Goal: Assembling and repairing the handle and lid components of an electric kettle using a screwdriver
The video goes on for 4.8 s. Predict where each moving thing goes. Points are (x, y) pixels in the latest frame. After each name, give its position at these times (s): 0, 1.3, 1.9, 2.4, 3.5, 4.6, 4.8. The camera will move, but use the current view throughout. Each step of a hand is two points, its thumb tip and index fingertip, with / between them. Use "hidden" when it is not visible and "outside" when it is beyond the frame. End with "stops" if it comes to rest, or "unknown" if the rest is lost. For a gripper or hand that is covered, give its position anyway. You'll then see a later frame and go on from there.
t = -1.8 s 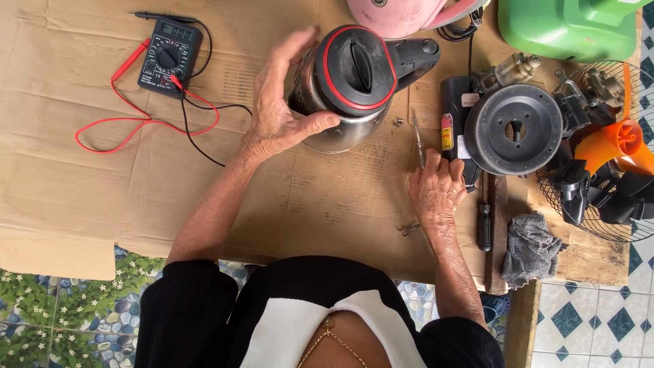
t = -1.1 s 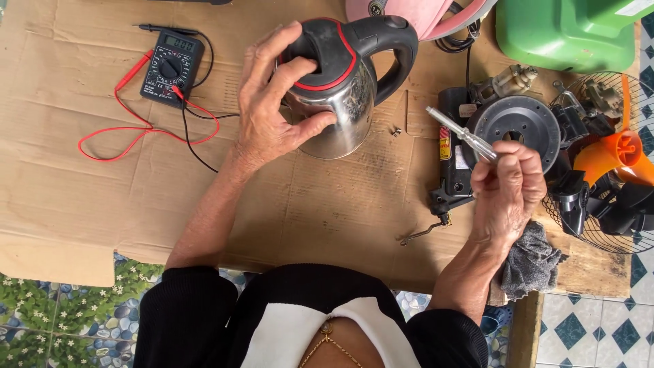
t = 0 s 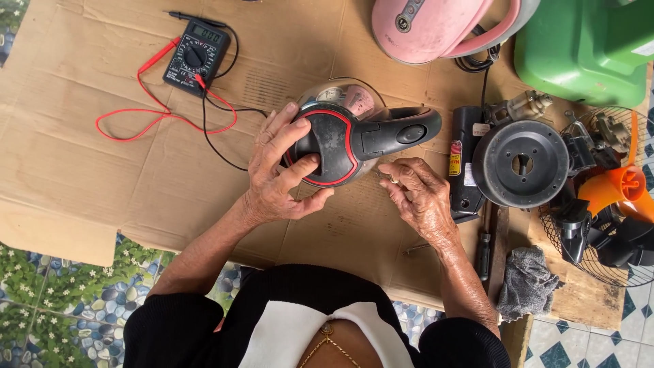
steel electric kettle with black lid and handle: (342, 133) (336, 139) (335, 111) (346, 88) (337, 80) (350, 79) (352, 75)
clear-handled screwdriver with brass cap: (392, 180) hidden hidden hidden hidden (445, 72) (449, 72)
left hand: (336, 189)/(321, 161) (324, 199)/(306, 179) (309, 145)/(283, 95) (308, 102)/(299, 35) (290, 73)/(321, 32) (364, 80)/outside (369, 91)/outside
right hand: (381, 178)/(379, 165) (416, 160)/(440, 122) (393, 104)/(411, 66) (392, 75)/(409, 35) (384, 72)/(399, 26) (404, 83)/(420, 38) (404, 84)/(419, 42)

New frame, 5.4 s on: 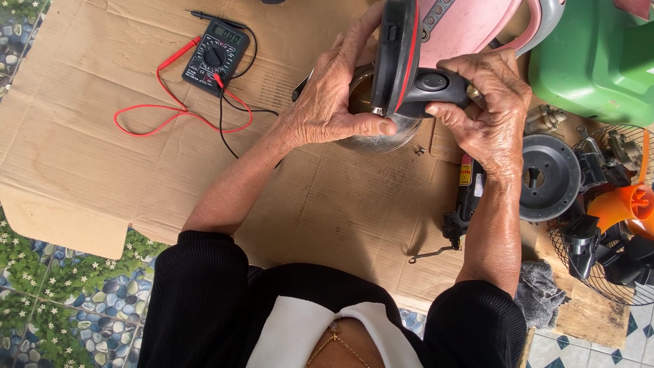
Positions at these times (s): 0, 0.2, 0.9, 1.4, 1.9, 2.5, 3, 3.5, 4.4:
steel electric kettle with black lid and handle: (383, 90) (384, 91) (389, 96) (389, 94) (388, 93) (389, 94) (394, 98) (393, 93) (375, 91)
clear-handled screwdriver with brass cap: (473, 93) (484, 94) (497, 133) (475, 133) (481, 114) (484, 117) (487, 114) (495, 119) (475, 87)
left hand: (395, 129)/(385, 9) (399, 131)/(389, 12) (404, 143)/(392, 22) (402, 143)/(393, 25) (401, 142)/(394, 26) (403, 141)/(396, 29) (411, 149)/(404, 31) (403, 142)/(395, 38) (346, 105)/(319, 15)
right hand: (429, 106)/(443, 67) (468, 106)/(461, 69) (513, 162)/(522, 132) (463, 150)/(470, 118) (466, 126)/(480, 96) (465, 125)/(490, 102) (468, 121)/(480, 92) (484, 128)/(491, 99) (429, 108)/(446, 70)

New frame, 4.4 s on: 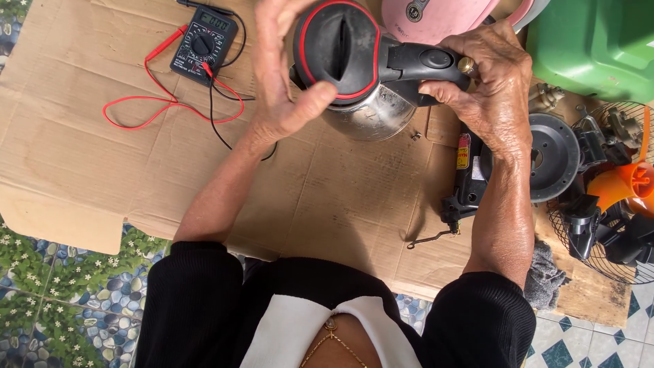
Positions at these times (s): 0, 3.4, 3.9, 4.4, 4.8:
steel electric kettle with black lid and handle: (363, 74) (480, 46) (456, 52) (409, 69) (371, 73)
clear-handled screwdriver with brass cap: (466, 66) (642, 94) (595, 101) (519, 103) (460, 93)
right hand: (420, 90)/(436, 50) (570, 63)/(609, 62) (533, 74)/(565, 64) (466, 82)/(495, 81) (412, 84)/(438, 73)

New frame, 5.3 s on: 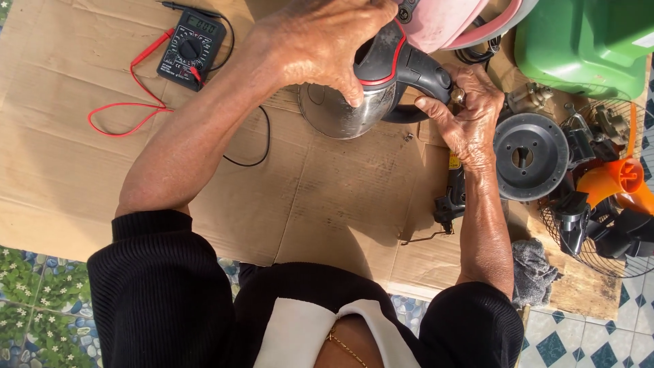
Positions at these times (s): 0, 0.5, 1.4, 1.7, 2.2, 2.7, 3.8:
steel electric kettle with black lid and handle: (363, 84) (366, 85) (362, 85) (359, 83) (356, 84) (352, 93) (358, 94)
clear-handled screwdriver with brass cap: (459, 97) (462, 101) (458, 93) (457, 91) (451, 92) (451, 94) (406, 60)
left hand: (351, 112)/(390, 15) (364, 97)/(399, 22) (447, 98)/(536, 6) (417, 78)/(422, 20) (403, 71)/outside (401, 93)/(403, 26) (361, 138)/(372, 44)
right hand: (418, 98)/(435, 70) (425, 101)/(442, 69) (421, 96)/(454, 125) (418, 98)/(437, 62) (412, 99)/(433, 62) (407, 103)/(428, 63) (391, 73)/(408, 48)

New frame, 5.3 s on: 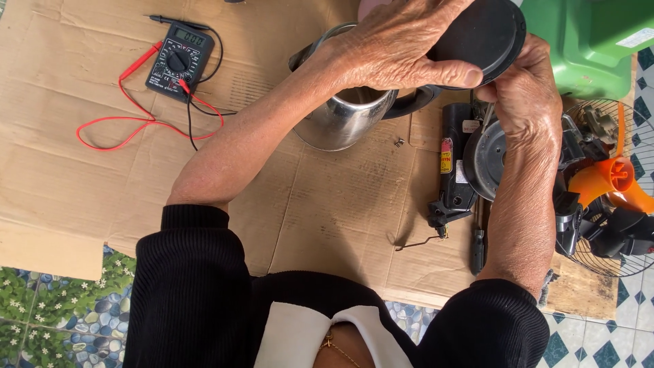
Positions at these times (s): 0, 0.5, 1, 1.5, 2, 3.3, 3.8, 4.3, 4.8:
clear-handled screwdriver with brass cap: (488, 112) (541, 73) (502, 181) (479, 149) (478, 140) (465, 132) (461, 125) (456, 118) (460, 109)
left hand: (475, 84)/outside (459, 105)/(486, 2) (470, 122)/outside (448, 105)/outside (450, 107)/outside (464, 106)/outside (459, 98)/outside (452, 91)/outside (448, 84)/outside
right hand: (483, 58)/(488, 78) (504, 62)/(497, 74) (529, 185)/(494, 166) (471, 157)/(484, 150) (474, 136)/(486, 131) (439, 133)/(455, 122) (431, 127)/(448, 115) (426, 118)/(442, 108) (437, 102)/(488, 88)

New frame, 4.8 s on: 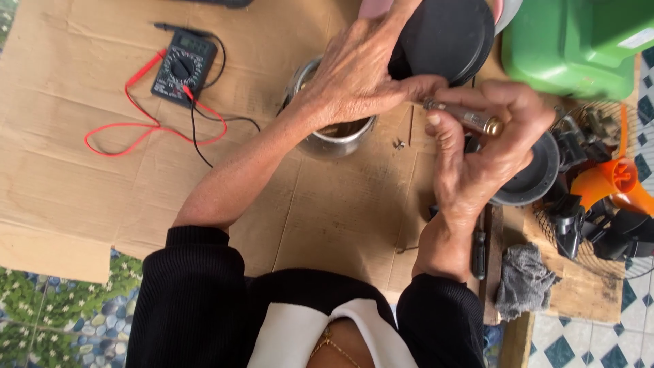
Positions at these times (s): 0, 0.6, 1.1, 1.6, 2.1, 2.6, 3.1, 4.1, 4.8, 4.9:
clear-handled screwdriver with brass cap: (460, 114) (447, 118) (454, 127) (447, 133) (447, 138) (440, 133) (458, 115) (459, 119) (452, 106) (447, 110)
left hand: (449, 88)/outside (451, 86)/outside (451, 96)/outside (453, 95)/outside (453, 95)/outside (455, 94)/outside (442, 69)/outside (441, 65)/outside (434, 43)/outside (433, 41)/outside
right hand: (437, 108)/(488, 93) (443, 117)/(454, 105) (433, 125)/(468, 114) (435, 131)/(459, 125) (436, 139)/(450, 128) (427, 137)/(452, 120) (457, 116)/(484, 109) (469, 124)/(483, 122) (434, 109)/(491, 98) (432, 112)/(473, 99)

